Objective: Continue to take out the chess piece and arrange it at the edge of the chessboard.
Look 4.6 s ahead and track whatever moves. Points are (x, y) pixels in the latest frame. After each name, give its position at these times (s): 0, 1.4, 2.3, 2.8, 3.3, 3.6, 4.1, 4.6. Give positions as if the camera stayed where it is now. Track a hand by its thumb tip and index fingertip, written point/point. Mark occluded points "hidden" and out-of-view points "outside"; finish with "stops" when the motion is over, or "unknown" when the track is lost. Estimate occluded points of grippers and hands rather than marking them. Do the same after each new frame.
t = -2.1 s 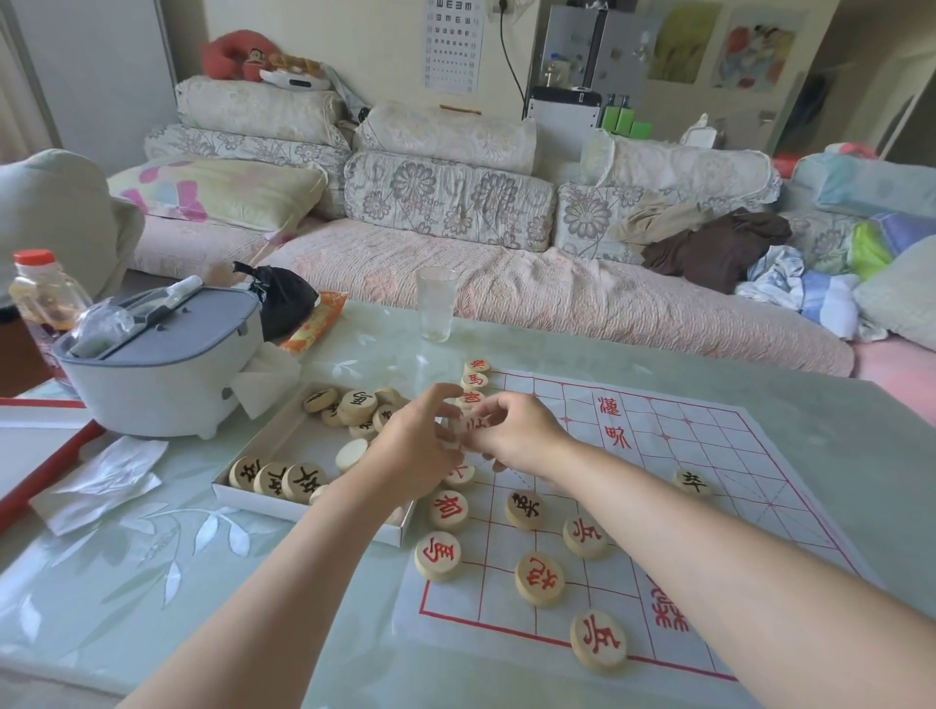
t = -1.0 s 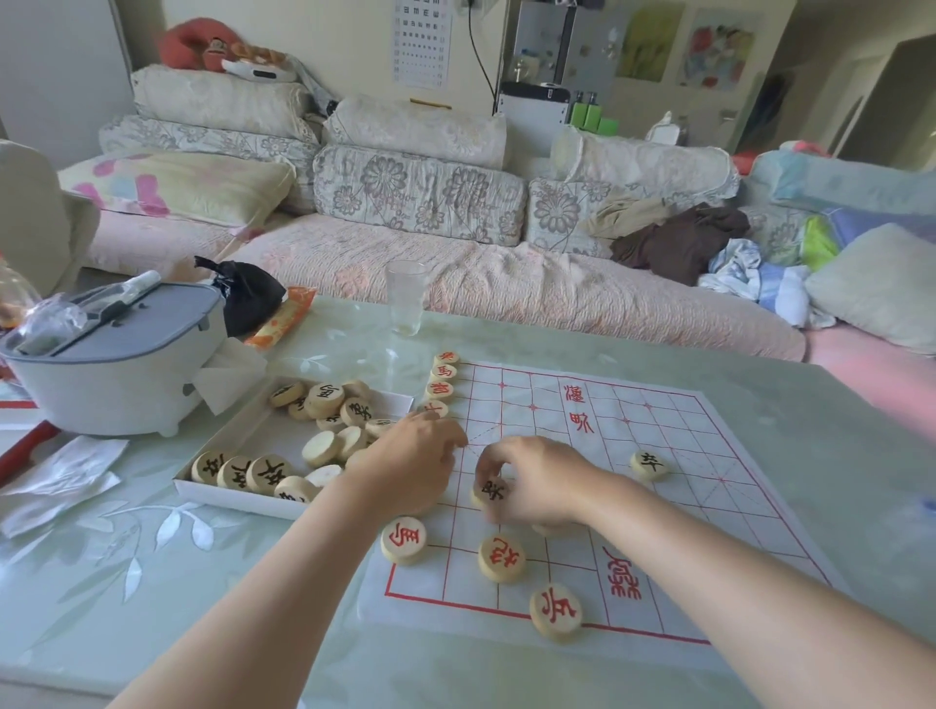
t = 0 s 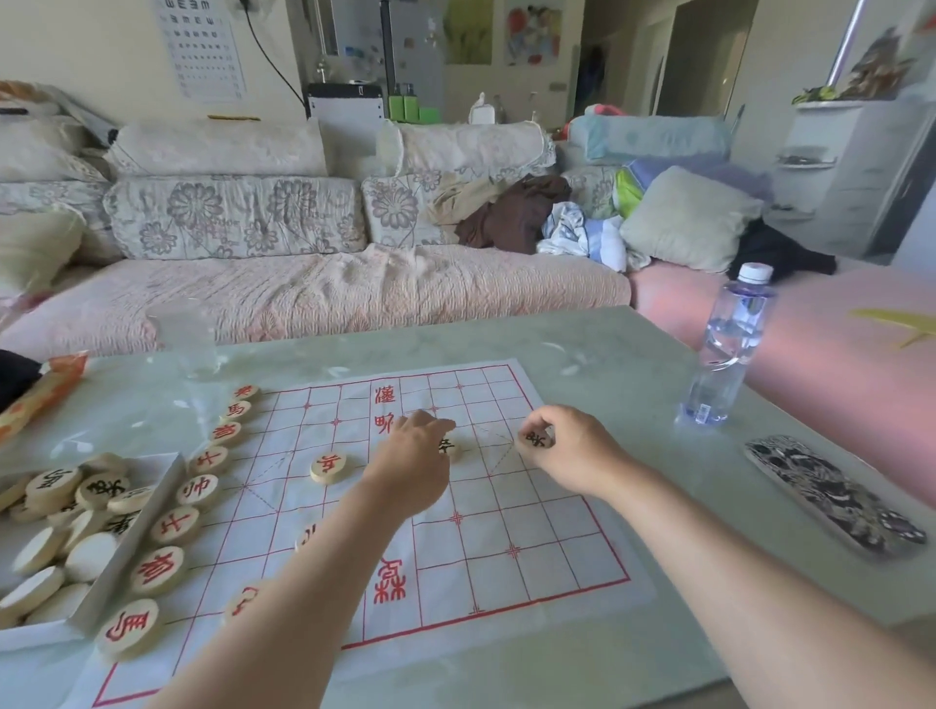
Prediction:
round chess piece with black elephant character: (537, 439) (582, 491) stops
round chess piece with black horse character: hidden hidden (80, 493) (68, 501) (55, 521) (51, 513) (153, 468) (373, 502)
round chess piece with black chariot character: hidden hidden hidden hidden (109, 511) (108, 515) (195, 477) (422, 500)
left hand: (440, 443)/(451, 412) (295, 470)/(307, 458) (50, 553)/(88, 514) (45, 505)/(57, 474) (5, 520)/(44, 488) (3, 518)/(38, 482) (117, 464)/(147, 438) (357, 485)/(374, 468)
right hand: (519, 442)/(521, 436) (338, 467)/(321, 462) (101, 504)/(113, 494) (47, 527)/(32, 484) (128, 514)/(98, 510) (123, 516)/(101, 515) (201, 465)/(197, 467) (434, 483)/(413, 491)

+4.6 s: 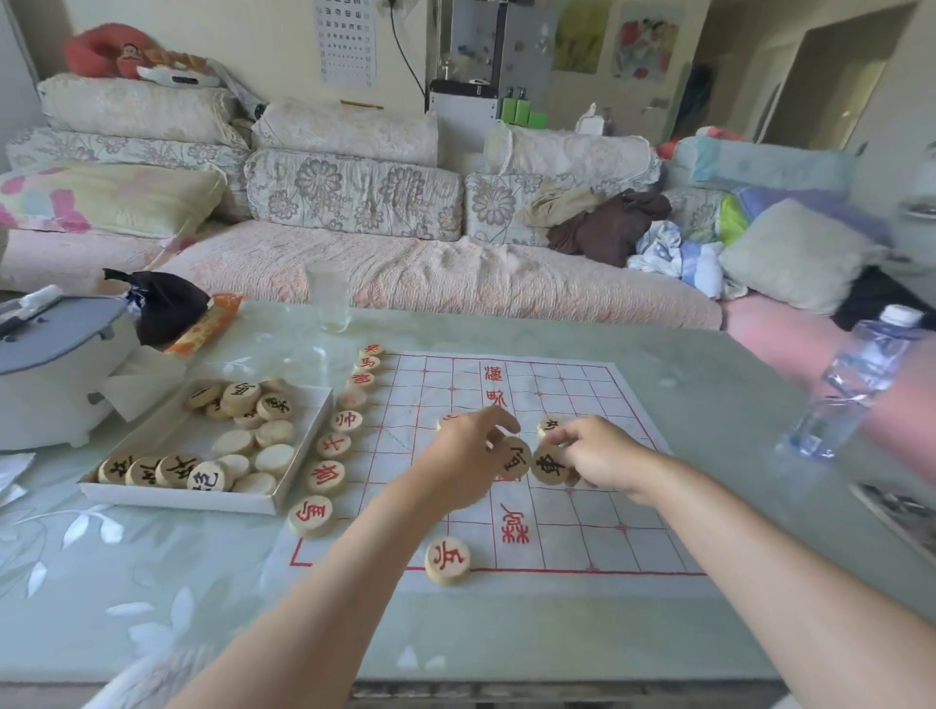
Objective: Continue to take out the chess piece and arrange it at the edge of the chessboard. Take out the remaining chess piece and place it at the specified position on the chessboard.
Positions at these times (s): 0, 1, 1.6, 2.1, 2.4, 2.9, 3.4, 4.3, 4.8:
round chess piece with black horse character: (510, 458) (573, 481) (654, 522) (668, 507) (674, 497) (707, 523) hidden hidden hidden
round chess piece with black chariot character: (550, 465) (639, 504) (733, 569) stops
left hand: (503, 439)/(518, 428) (594, 488)/(579, 456) (680, 542)/(668, 501) (700, 522)/(675, 486) (686, 503)/(667, 489) (652, 545)/(635, 503) (604, 492)/(594, 467) (192, 446)/(217, 425) (179, 433)/(201, 420)
right hand: (562, 453)/(542, 456) (634, 511)/(637, 485) (746, 592)/(739, 566) (696, 506)/(695, 491) (675, 522)/(688, 485) (702, 531)/(712, 519) (618, 476)/(617, 479) (286, 414)/(280, 400) (249, 405)/(269, 398)

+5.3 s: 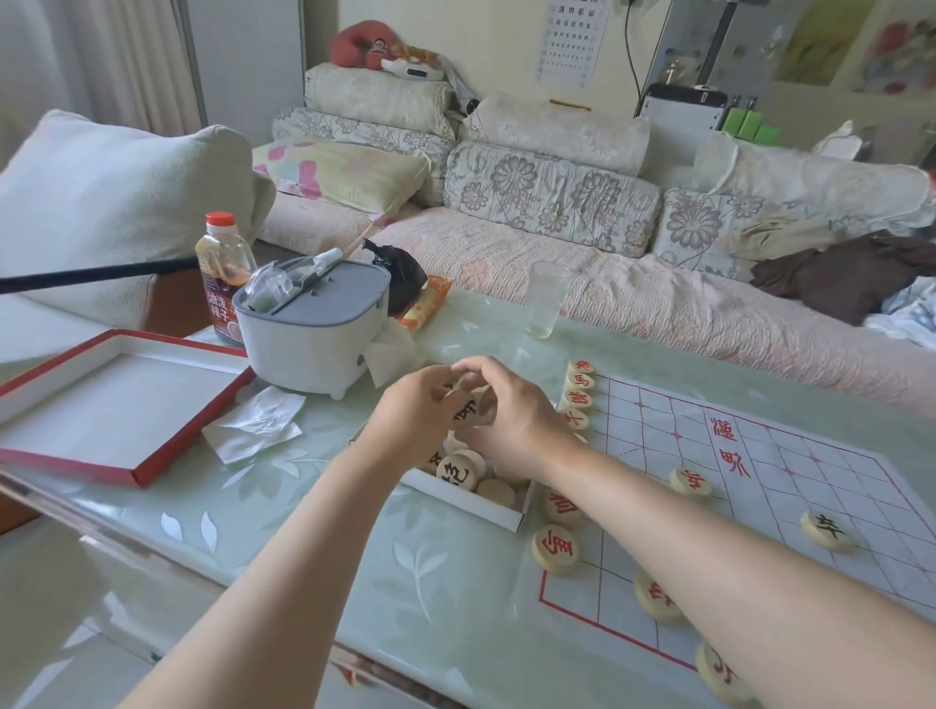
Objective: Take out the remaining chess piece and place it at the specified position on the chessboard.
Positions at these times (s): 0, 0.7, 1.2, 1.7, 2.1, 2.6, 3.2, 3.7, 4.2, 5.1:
round chess piece with black elephant character: (467, 411) (438, 403) (503, 420) (697, 487) (804, 531) (859, 479) (871, 472) (935, 481) outside (928, 510)
round chess piece with black horse character: (473, 390) (471, 391) (546, 409) (767, 505) (892, 562) outside (898, 478) stops
left hand: (461, 389)/(464, 369) (423, 390)/(438, 372) (493, 406)/(508, 384) (701, 468)/(714, 456) (791, 530)/(828, 510) (869, 465)/(878, 466) (879, 459)/(874, 451) outside/(920, 469) (908, 519)/(889, 494) (771, 450)/(757, 433)
right hand: (463, 430)/(455, 372) (477, 397)/(460, 375) (537, 434)/(531, 393) (755, 519)/(769, 484) (890, 568)/(897, 547) outside (929, 462)/(918, 456) (923, 494)/outside outside (793, 470)/(784, 468)

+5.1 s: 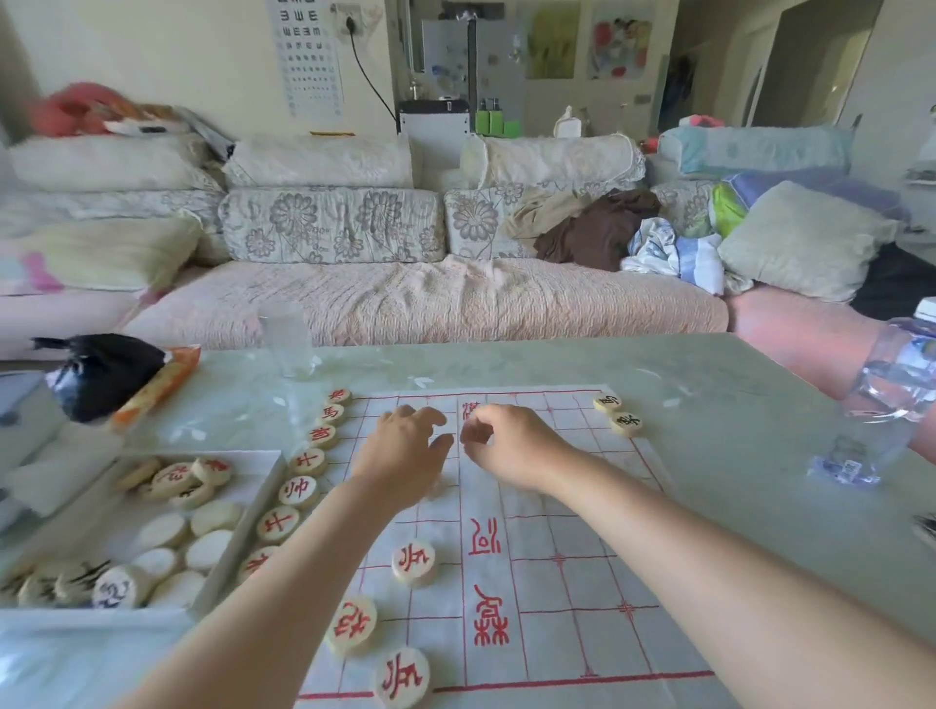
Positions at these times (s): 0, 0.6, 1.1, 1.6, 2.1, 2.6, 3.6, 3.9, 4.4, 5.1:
round chess piece with black cannon character: (118, 589) (118, 589) (116, 580) (174, 546) (269, 506) (495, 504) (618, 556) (622, 607) stops
round chess piece with black soldier character: (85, 582) (90, 580) (95, 579) (112, 584) (220, 531) (430, 529) (504, 557) (526, 573) (533, 551) (561, 542)
left hand: (447, 430)/(444, 416) (77, 527)/(124, 493) (39, 560)/(87, 544) (83, 557)/(100, 541) (191, 508)/(218, 495) (416, 509)/(437, 502) (516, 593)/(519, 536) (534, 608)/(541, 548) (546, 578)/(525, 538) (505, 581)/(511, 546)
right hand: (467, 442)/(464, 442) (133, 540)/(129, 528) (80, 584)/(91, 579) (128, 572)/(144, 533) (226, 531)/(247, 494) (468, 520)/(477, 503) (609, 581)/(615, 549) (628, 634)/(615, 608) (548, 554)/(552, 541) (546, 560)/(562, 538)

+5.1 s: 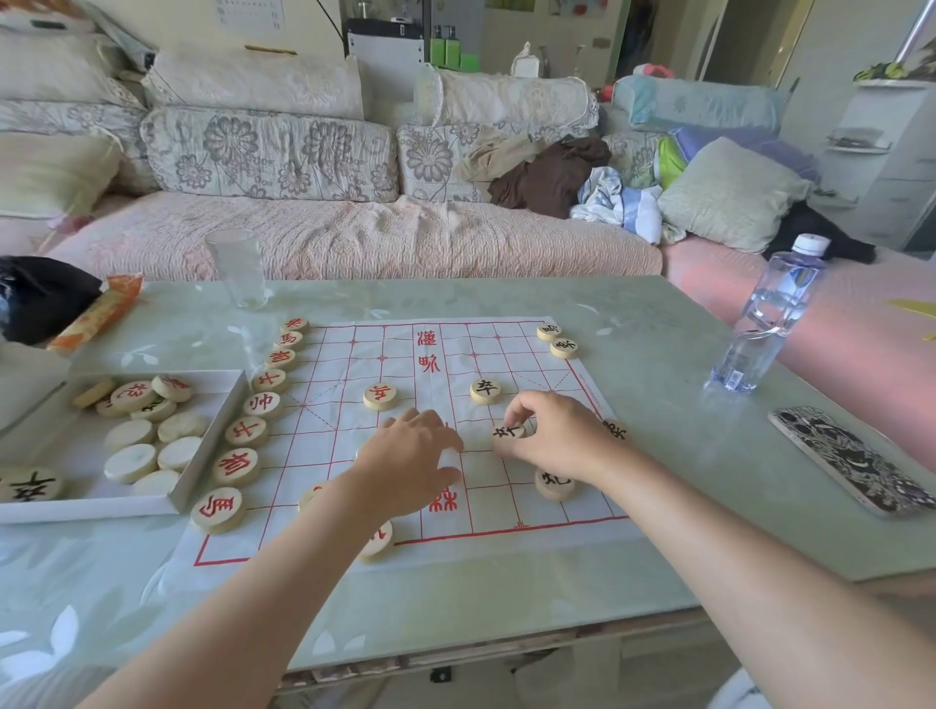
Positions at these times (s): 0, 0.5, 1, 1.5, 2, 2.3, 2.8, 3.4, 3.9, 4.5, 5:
round chess piece with black soldier character: (32, 485) (32, 485) (32, 485) (32, 485) (78, 461) (81, 462) (101, 422) (402, 399) (489, 349) (474, 346) (472, 348)
round chess piece with black soldier character: outside outside outside outside (3, 490) (10, 483) (46, 439) (341, 422) (423, 369) (437, 347) (470, 327)
left hand: (462, 463)/(467, 439) (447, 444)/(451, 422) (209, 416)/(225, 405) outside/(2, 450) outside/(26, 452) (9, 464)/(35, 450) (28, 417)/(48, 401) (330, 401)/(352, 397) (409, 356)/(422, 350) (427, 334)/(428, 332) (441, 321)/(445, 316)
right hand: (497, 444)/(510, 429) (460, 430)/(466, 422) (248, 424)/(241, 412) (38, 476)/(24, 444) (72, 467)/(62, 437) (96, 465)/(59, 437) (87, 442)/(91, 402) (384, 400)/(397, 380) (483, 358)/(483, 337) (472, 344)/(468, 340) (458, 334)/(465, 316)

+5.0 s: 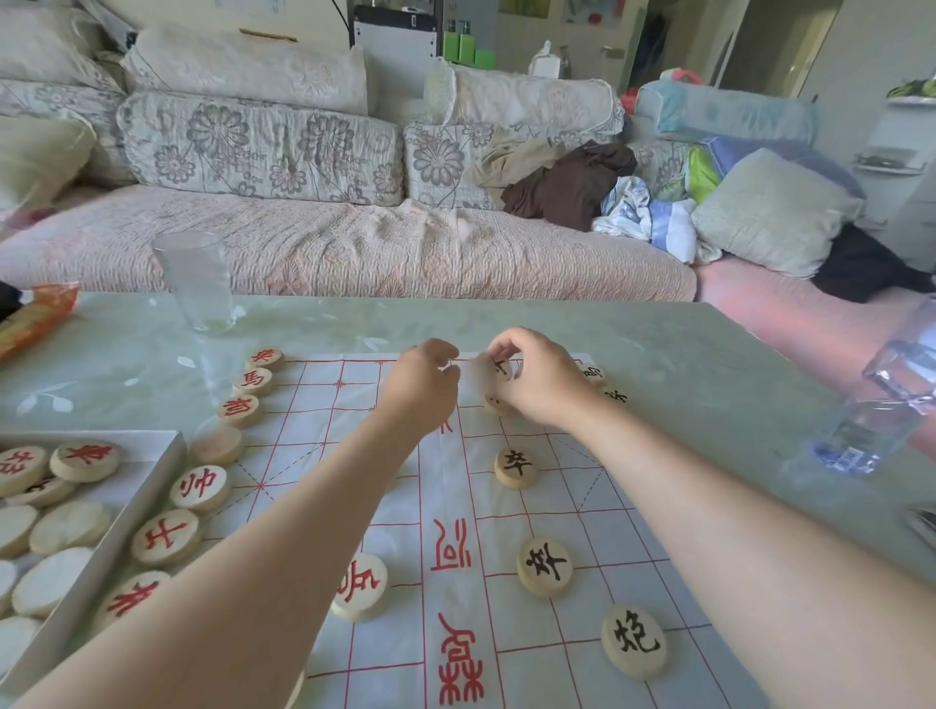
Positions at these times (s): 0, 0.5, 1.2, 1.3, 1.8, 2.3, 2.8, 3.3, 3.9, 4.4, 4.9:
round chess piece with black soldier character: (494, 373) (493, 354) (483, 359) stops
round chess piece with red chariot character: (85, 459) (85, 459) (85, 459) (85, 459) (93, 456) (101, 453) (109, 425) (265, 396) (72, 627) outside outside
round chess piece with red cannon character: (16, 468) (16, 468) (16, 468) (16, 468) (16, 468) (15, 478) (35, 449) (169, 414) (47, 516) outside (57, 601)
left hand: (457, 366)/(462, 358) (478, 411)/(506, 389) (363, 372)/(370, 357) (315, 376)/(324, 358) outside/(41, 425) outside/(9, 453) (8, 452)/(14, 434) (169, 414)/(165, 378) (57, 541)/(60, 469) outside (65, 680)/(83, 563)
right hand: (480, 385)/(489, 360) (482, 365)/(492, 348) (394, 361)/(381, 355) (347, 374)/(330, 367) (96, 459)/(64, 424) (107, 471)/(81, 445) (60, 461)/(82, 414) (232, 412)/(248, 384) (14, 698)/(61, 604) outside (54, 598)/(88, 560)

